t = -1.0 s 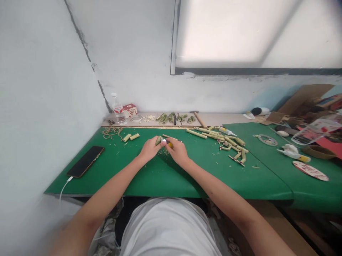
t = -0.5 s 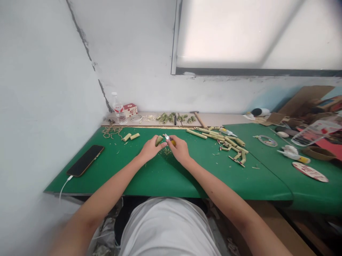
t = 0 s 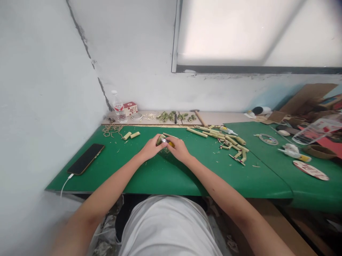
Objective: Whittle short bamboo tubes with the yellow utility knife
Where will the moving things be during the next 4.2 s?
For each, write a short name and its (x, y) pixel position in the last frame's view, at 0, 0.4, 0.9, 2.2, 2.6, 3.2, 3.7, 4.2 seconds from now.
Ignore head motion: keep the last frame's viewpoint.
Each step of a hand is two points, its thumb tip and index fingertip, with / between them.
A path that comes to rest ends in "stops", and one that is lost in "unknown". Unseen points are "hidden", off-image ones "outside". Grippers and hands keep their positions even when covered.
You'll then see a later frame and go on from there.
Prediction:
yellow utility knife: (170, 143) (170, 142) (173, 140) (176, 149) stops
short bamboo tube: (160, 139) (159, 140) (159, 137) (165, 149) stops
left hand: (167, 142)/(164, 141) (167, 141)/(159, 144) (161, 137)/(160, 142) (164, 149)/(170, 144) stops
right hand: (165, 143)/(162, 142) (165, 142)/(163, 140) (168, 139)/(167, 138) (167, 148)/(165, 146) (165, 148)/(164, 143) (164, 149)/(163, 146) stops

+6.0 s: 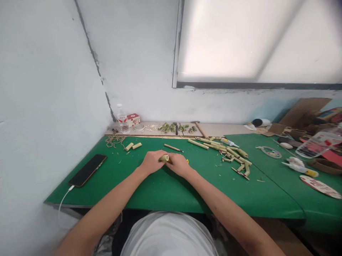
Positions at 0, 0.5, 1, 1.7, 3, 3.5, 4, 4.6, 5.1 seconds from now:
right hand: (165, 161)/(164, 161) (165, 161)/(164, 160) (165, 162)/(164, 161) (166, 161)/(164, 159) (167, 159)/(165, 143) (167, 161)/(162, 148) (166, 161)/(161, 150) stops

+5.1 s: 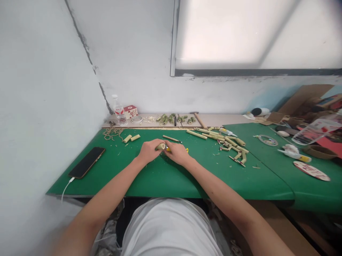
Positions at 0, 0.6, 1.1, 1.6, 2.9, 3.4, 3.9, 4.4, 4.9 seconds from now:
short bamboo tube: (160, 146) (156, 138) (155, 139) (156, 140) (156, 141) (156, 140) (155, 138) (156, 139) (157, 141)
left hand: (160, 147)/(165, 144) (158, 142)/(159, 137) (159, 142)/(156, 143) (161, 143)/(158, 144) (162, 145)/(159, 144) stops
right hand: (164, 150)/(162, 142) (164, 149)/(166, 147) (164, 149)/(165, 146) (164, 148)/(165, 142) (167, 147)/(164, 145) (169, 143)/(169, 145) (170, 142)/(169, 142) (170, 141)/(167, 141) (165, 144)/(165, 143)

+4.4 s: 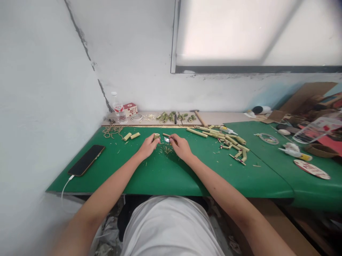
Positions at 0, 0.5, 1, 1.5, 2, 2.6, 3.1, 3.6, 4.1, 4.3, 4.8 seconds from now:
yellow utility knife: (173, 142) (172, 143) (169, 146) (170, 144) (169, 145) (170, 142) (176, 137) (170, 145) (170, 139) (186, 134) (176, 139)
short bamboo tube: (156, 137) (157, 139) (159, 141) (159, 141) (160, 140) (160, 139) (160, 139) (161, 141) (161, 139) (163, 141) (159, 138)
left hand: (159, 139)/(159, 140) (164, 144)/(161, 141) (169, 147)/(162, 145) (168, 143)/(160, 145) (168, 144)/(162, 145) (169, 140)/(163, 144) (167, 141)/(162, 144) (165, 145)/(162, 145) (164, 145)/(162, 145) (166, 146)/(163, 145) (162, 140)/(163, 141)
right hand: (170, 139)/(168, 139) (165, 142)/(165, 141) (165, 147)/(163, 147) (165, 144)/(166, 147) (164, 145)/(167, 150) (165, 142)/(165, 144) (173, 135)/(173, 138) (163, 144)/(167, 149) (170, 135)/(171, 139) (181, 131)/(181, 135) (171, 138)/(172, 141)

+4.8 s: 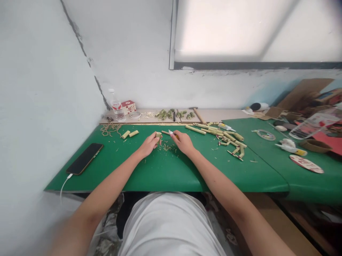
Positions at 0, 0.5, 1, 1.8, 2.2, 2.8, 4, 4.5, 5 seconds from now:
yellow utility knife: (175, 137) (174, 137) (175, 137) (171, 141) (174, 139) (174, 139) (170, 141) stops
right hand: (170, 135)/(171, 138) (169, 136)/(170, 138) (169, 136)/(170, 139) (165, 143)/(163, 135) (167, 140)/(166, 135) (168, 139)/(166, 135) (163, 140)/(165, 143) stops

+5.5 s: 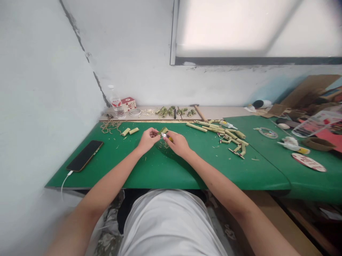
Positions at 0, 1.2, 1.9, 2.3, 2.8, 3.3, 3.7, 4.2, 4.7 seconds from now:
right hand: (163, 138)/(165, 140) (166, 136)/(167, 137) (163, 140)/(165, 142) (163, 139)/(165, 142) (165, 137)/(166, 138) (168, 134)/(168, 134) (167, 135)/(166, 129) stops

